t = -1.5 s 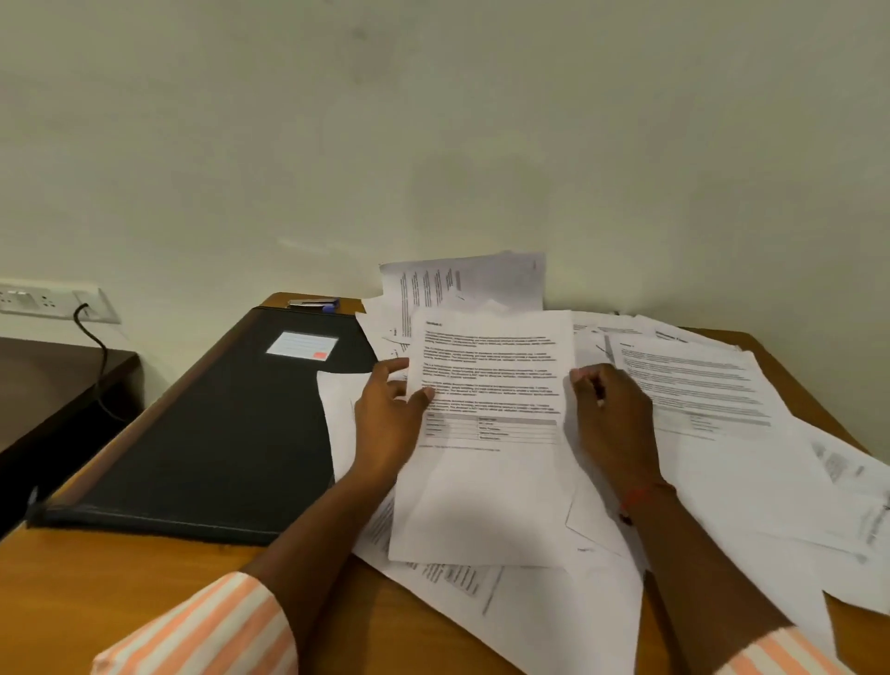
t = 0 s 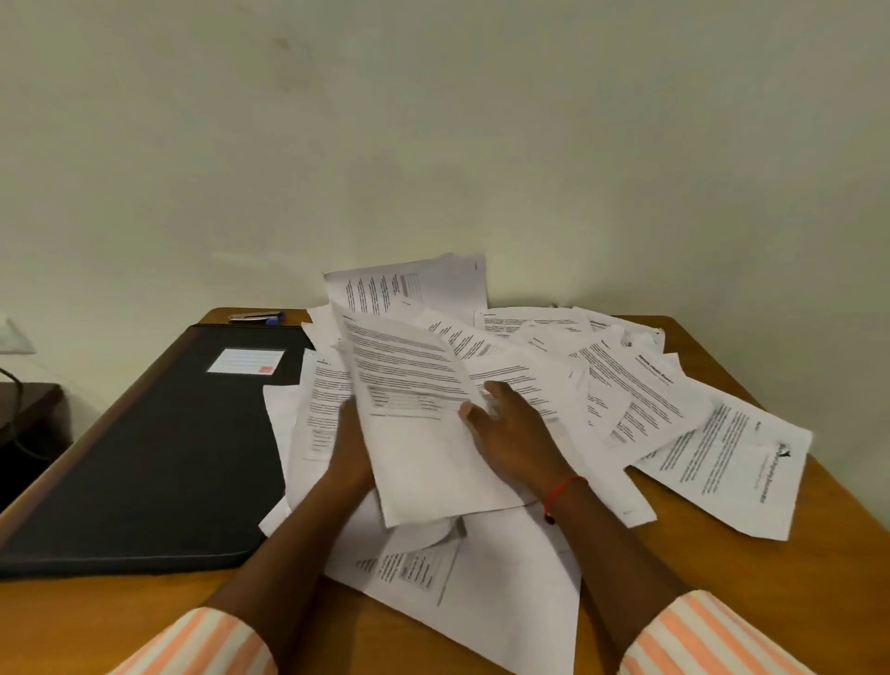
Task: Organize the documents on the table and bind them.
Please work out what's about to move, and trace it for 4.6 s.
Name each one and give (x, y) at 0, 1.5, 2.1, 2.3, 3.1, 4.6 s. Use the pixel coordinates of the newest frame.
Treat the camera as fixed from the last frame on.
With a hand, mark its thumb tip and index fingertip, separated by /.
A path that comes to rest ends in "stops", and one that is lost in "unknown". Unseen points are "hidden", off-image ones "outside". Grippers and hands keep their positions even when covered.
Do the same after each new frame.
Sample Health Report pages with torn title sheet: (637, 397) (606, 334) (483, 365) (481, 395) (462, 444) (461, 442)
printed sheet with text and table: (420, 418) (453, 441) (492, 525) (492, 525) hidden hidden
printed sheet with black logo heading: (723, 454) (723, 454) (723, 454) (723, 454) (711, 437) (747, 518)
left hand: (415, 400)/(411, 409) (452, 416)/(416, 395) (354, 351)/(376, 359) (374, 362)/(391, 370) (405, 395)/(406, 381) (408, 394)/(408, 380)
right hand: (463, 404)/(478, 391) (638, 372)/(638, 369) (529, 390)/(523, 363) (531, 399)/(523, 370) (627, 418)/(629, 407) (652, 377)/(659, 366)

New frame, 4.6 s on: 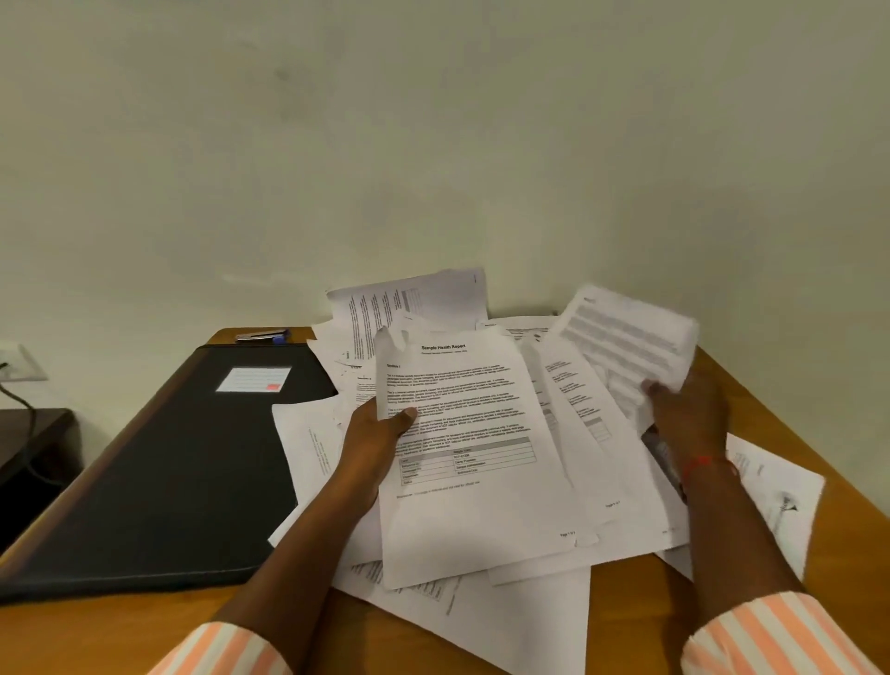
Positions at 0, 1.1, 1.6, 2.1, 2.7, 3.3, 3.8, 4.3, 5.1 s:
Sample Health Report pages with torn title sheet: (466, 452) (398, 447) (438, 421) (415, 402) (457, 452) stops
printed sheet with text and table: (623, 355) (498, 447) (601, 360) (613, 360) hidden hidden hidden hidden hidden
printed sheet with black logo heading: (765, 504) (765, 504) (765, 504) (765, 504) (765, 504) (765, 504) (765, 504) (704, 463) (625, 398)
left hand: (413, 406)/(412, 392) (420, 402)/(411, 385) (387, 385)/(383, 377) (359, 376)/(357, 367) (392, 393)/(396, 392) (394, 400)/(396, 391) (385, 395)/(387, 385) (391, 399)/(392, 389) (393, 403)/(395, 392)
right hand: (652, 382)/(658, 371) (542, 386)/(545, 375) (658, 379)/(662, 367) (666, 380)/(669, 370) (524, 382)/(509, 397) (527, 415)/(540, 406) (513, 413)/(528, 413) (591, 424)/(600, 413) (578, 422)/(573, 415)

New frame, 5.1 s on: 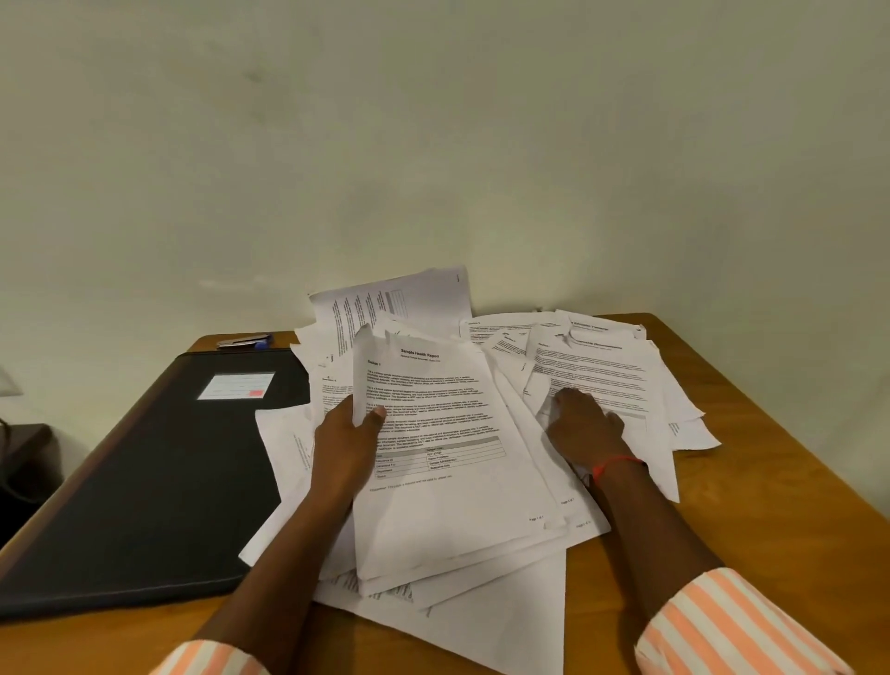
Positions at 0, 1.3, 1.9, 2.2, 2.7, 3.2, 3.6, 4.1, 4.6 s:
Sample Health Report pages with torn title sheet: (438, 448) (440, 451) (443, 452) (441, 451) (442, 451) (445, 452) (406, 452) (413, 446) (309, 353)
printed sheet with text and table: hidden (620, 370) (640, 344) (627, 345) (607, 357) (612, 308) (530, 393) (559, 392) (524, 388)
printed sheet with black logo heading: (605, 390) (543, 382) hidden hidden hidden hidden hidden hidden hidden
left hand: (377, 404)/(379, 393) (378, 404)/(378, 393) (378, 403)/(379, 392) (380, 404)/(379, 393) (380, 402)/(380, 393) (380, 403)/(379, 393) (377, 400)/(377, 389) (369, 393)/(369, 382) (255, 385)/(243, 375)
right hand: (562, 416)/(558, 409) (585, 388)/(620, 376) (681, 378)/(687, 367) (663, 377)/(669, 366) (598, 387)/(601, 372) (633, 353)/(644, 335) (582, 379)/(583, 361) (625, 381)/(625, 374) (596, 375)/(597, 365)

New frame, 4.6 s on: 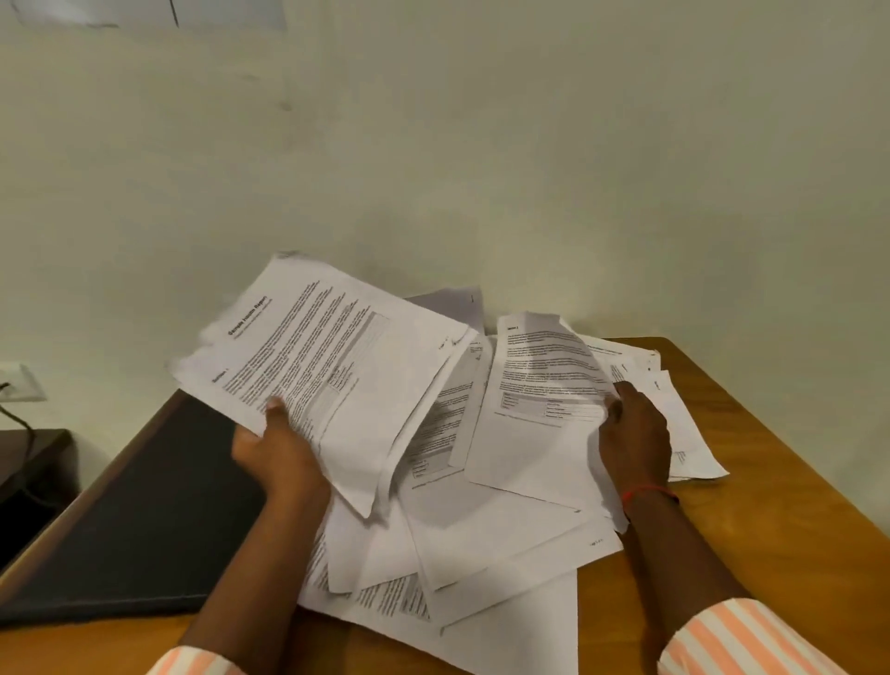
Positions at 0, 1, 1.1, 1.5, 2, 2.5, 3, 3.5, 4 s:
Sample Health Report pages with torn title sheet: (327, 369) (445, 420) (440, 373) (438, 359) (436, 358) (425, 388) (433, 386) (454, 398) (471, 355)
printed sheet with text and table: (540, 411) (579, 397) (579, 397) (579, 397) (579, 397) (555, 390) (575, 357) hidden hidden
left hand: (274, 399)/(263, 389) (372, 384)/(360, 365) (374, 368)/(355, 344) (390, 380)/(362, 368) (398, 399)/(369, 385) (389, 411)/(363, 393) (385, 407)/(364, 389) (396, 411)/(383, 394) (395, 390)/(375, 371)
right hand: (610, 399)/(611, 388) (504, 417)/(509, 390) (513, 390)/(527, 375) (496, 401)/(507, 369) (482, 427)/(486, 402) (552, 426)/(604, 423) (602, 399)/(613, 384) (514, 404)/(504, 396) (512, 399)/(521, 367)

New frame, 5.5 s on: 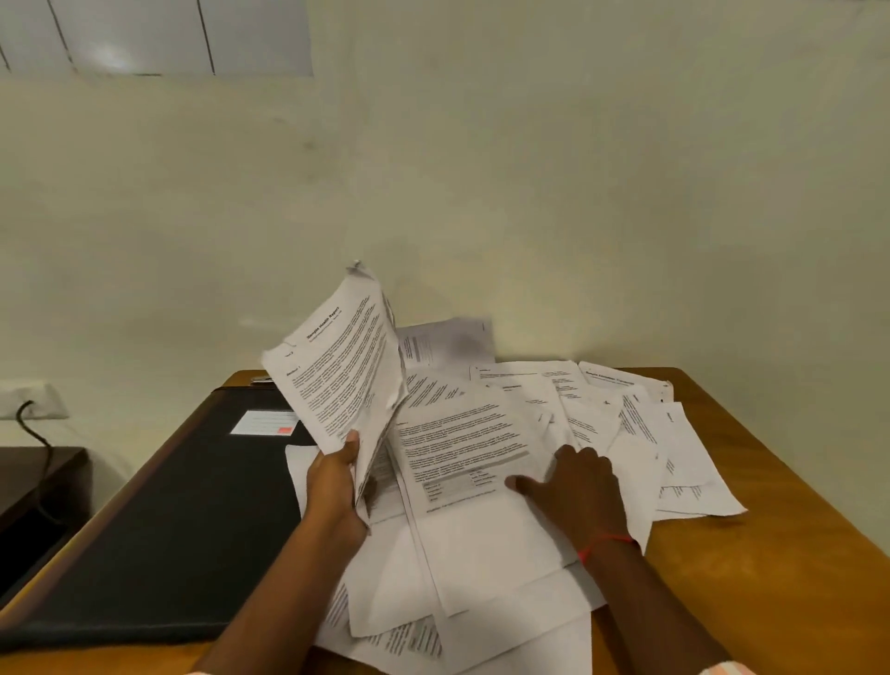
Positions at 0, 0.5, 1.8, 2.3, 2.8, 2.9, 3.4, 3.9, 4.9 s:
Sample Health Report pages with torn title sheet: (345, 379) (344, 393) (470, 453) (470, 443) (329, 352) (268, 349) (293, 353) (461, 421) (470, 386)
left hand: (356, 437)/(363, 431) (355, 442)/(377, 440) (418, 464)/(414, 465) (415, 454)/(411, 455) (313, 419)/(305, 420) (302, 417)/(290, 416) (363, 430)/(349, 435) (421, 464)/(419, 450) (406, 416)/(396, 404)
right hand: (507, 472)/(556, 469) (555, 450)/(561, 460) (542, 467)/(583, 458) (548, 448)/(568, 450) (574, 460)/(596, 463) (576, 462)/(594, 463) (547, 421)/(528, 415) (554, 466)/(541, 449) (532, 422)/(532, 397)

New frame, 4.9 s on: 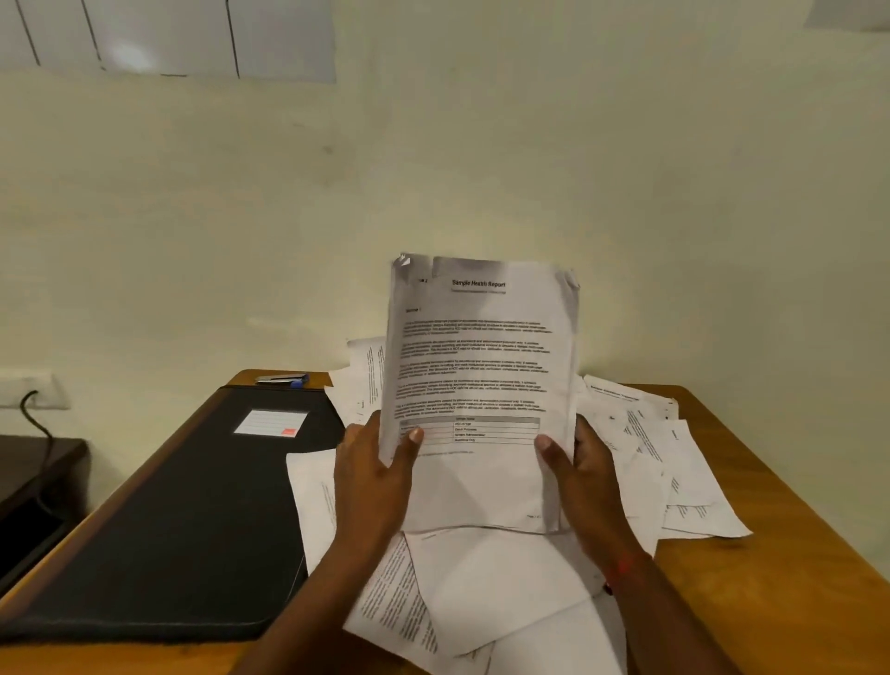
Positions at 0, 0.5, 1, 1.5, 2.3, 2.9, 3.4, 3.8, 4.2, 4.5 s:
Sample Health Report pages with torn title sheet: (480, 397) (485, 420) (486, 414) (514, 404) (526, 407) (544, 394) (546, 394) (545, 393) (534, 404) (512, 416)
left hand: (415, 423)/(405, 411) (416, 430)/(397, 413) (394, 419)/(412, 414) (393, 423)/(400, 412) (392, 417)/(384, 408) (389, 417)/(376, 406) (389, 418)/(376, 406) (389, 418)/(376, 407) (394, 407)/(392, 399) (419, 429)/(399, 400)
right hand: (540, 435)/(541, 410) (524, 453)/(532, 425) (537, 439)/(544, 413) (573, 432)/(583, 400) (570, 436)/(603, 397) (578, 430)/(620, 397) (557, 436)/(594, 394) (557, 437)/(586, 395) (555, 446)/(588, 393) (549, 449)/(578, 392)

